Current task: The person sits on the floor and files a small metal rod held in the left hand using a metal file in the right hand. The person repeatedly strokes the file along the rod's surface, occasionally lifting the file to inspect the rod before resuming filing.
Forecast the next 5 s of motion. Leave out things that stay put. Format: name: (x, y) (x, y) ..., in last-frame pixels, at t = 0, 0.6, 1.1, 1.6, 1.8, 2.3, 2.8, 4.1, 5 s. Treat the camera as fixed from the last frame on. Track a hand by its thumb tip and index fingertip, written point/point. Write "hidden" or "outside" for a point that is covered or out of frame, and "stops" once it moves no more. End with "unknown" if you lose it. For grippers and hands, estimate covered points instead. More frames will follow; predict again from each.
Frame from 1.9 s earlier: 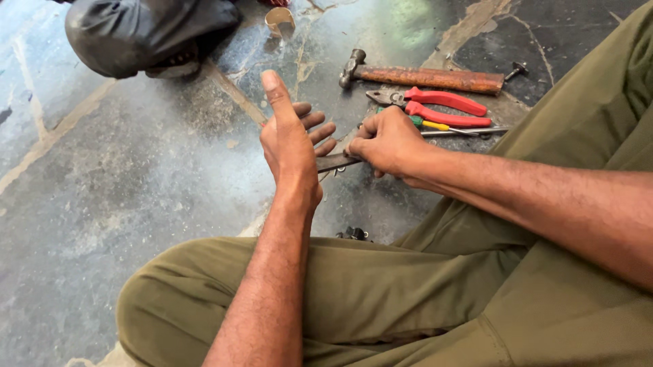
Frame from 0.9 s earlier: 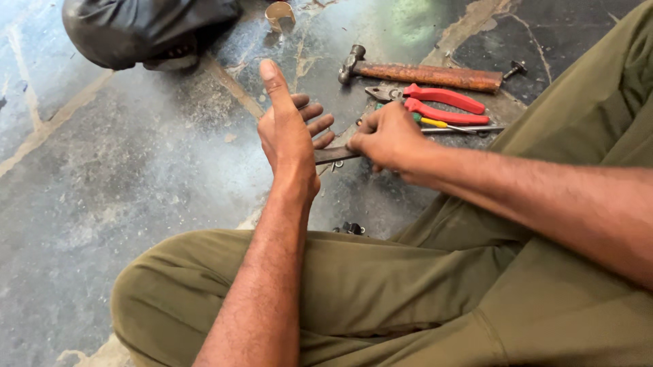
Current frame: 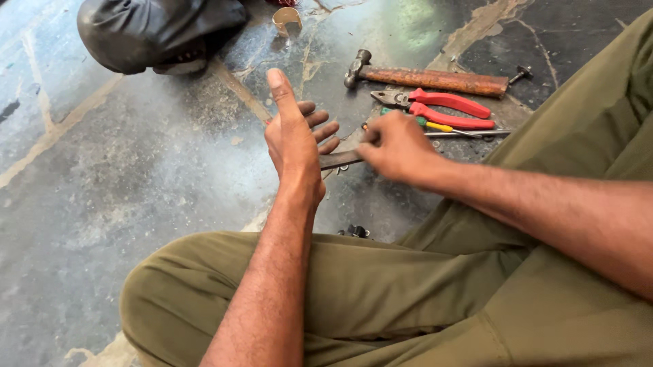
small copper rod piece: hidden hidden hidden (345, 50) (346, 69) (347, 100) hidden hidden (328, 145)
left hand: (271, 75)/(312, 108) (274, 75)/(313, 109) (271, 74)/(314, 108) (254, 81)/(310, 104) (258, 77)/(310, 104) (261, 75)/(312, 103) (267, 73)/(315, 105) (266, 73)/(316, 105) (254, 81)/(316, 104)
right hand: (346, 151)/(349, 148) (349, 154)/(353, 153) (351, 152)/(358, 154) (365, 52)/(360, 64) (386, 24)/(381, 41) (353, 85)/(355, 101) (339, 148)/(345, 145) (346, 152)/(347, 144) (331, 141)/(335, 149)

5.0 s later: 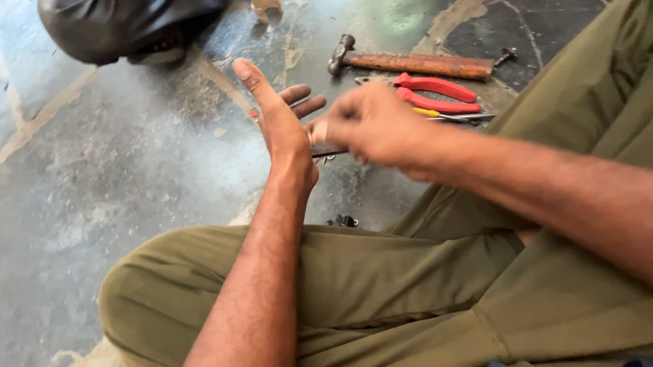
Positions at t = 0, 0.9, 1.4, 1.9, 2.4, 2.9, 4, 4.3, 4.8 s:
flat metal file: (326, 152) (353, 143) (344, 145) (345, 145) (323, 147) (331, 148) (322, 147) (323, 150) (334, 148)
left hand: (236, 64)/(305, 89) (241, 68)/(314, 87) (218, 64)/(303, 80) (223, 57)/(306, 78) (217, 60)/(300, 79) (229, 55)/(304, 80) (237, 50)/(303, 80) (244, 57)/(304, 83) (239, 53)/(302, 82)
right hand: (321, 127)/(325, 136) outside unknown

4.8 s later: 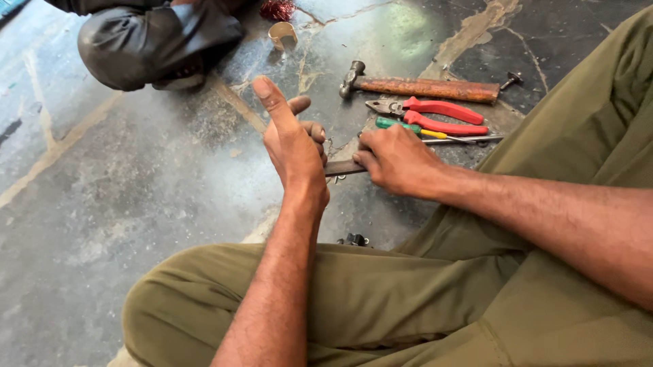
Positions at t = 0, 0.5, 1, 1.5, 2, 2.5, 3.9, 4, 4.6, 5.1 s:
flat metal file: (343, 167) (336, 168) (331, 172) (340, 169) (328, 169) (345, 169) (341, 170) (333, 172) (339, 168) (339, 169)

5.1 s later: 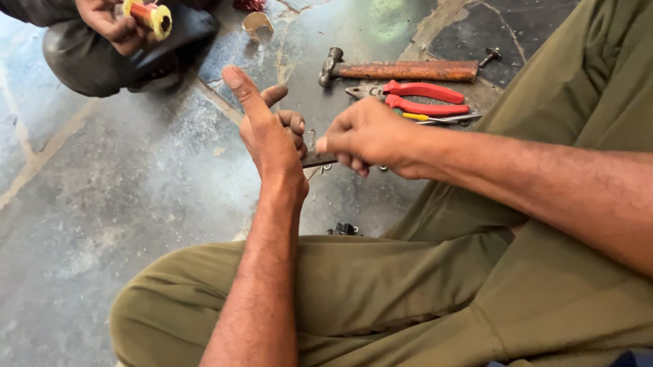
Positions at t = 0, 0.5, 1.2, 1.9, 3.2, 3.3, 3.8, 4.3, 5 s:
small copper rod piece: (319, 146) (337, 5) hidden hidden hidden hidden hidden hidden hidden
right hand: (324, 140)/(330, 148) outside/(345, 22) (330, 146)/(336, 142) stops

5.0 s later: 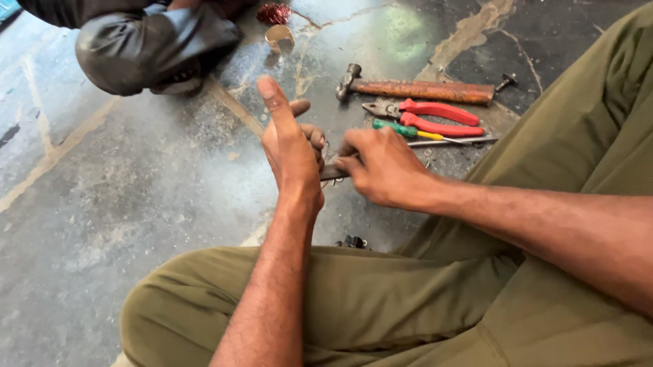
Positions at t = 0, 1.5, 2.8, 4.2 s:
right hand: (346, 162)/(352, 157) (418, 1)/(428, 21) (348, 158)/(355, 156) (350, 159)/(356, 157)

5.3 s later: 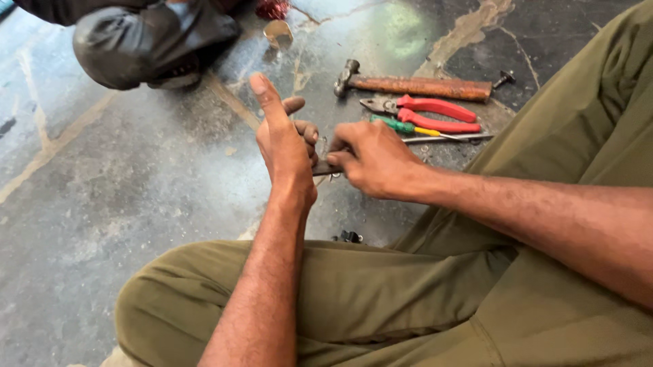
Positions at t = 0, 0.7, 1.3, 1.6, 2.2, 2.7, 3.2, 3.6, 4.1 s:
flat metal file: (326, 168) (332, 166) (335, 162) (342, 163) (342, 164) (331, 163) (336, 161) (336, 165) (327, 162)
small copper rod piece: hidden hidden (329, 126) (364, 29) (354, 38) hidden hidden hidden hidden
right hand: (341, 156)/(346, 153) (346, 153)/(350, 150) (337, 119)/(336, 130) (379, 26)/(370, 41) (370, 46)/(364, 58) (342, 148)/(349, 148) (346, 148)/(353, 153) (347, 148)/(350, 156) (341, 148)/(347, 151)

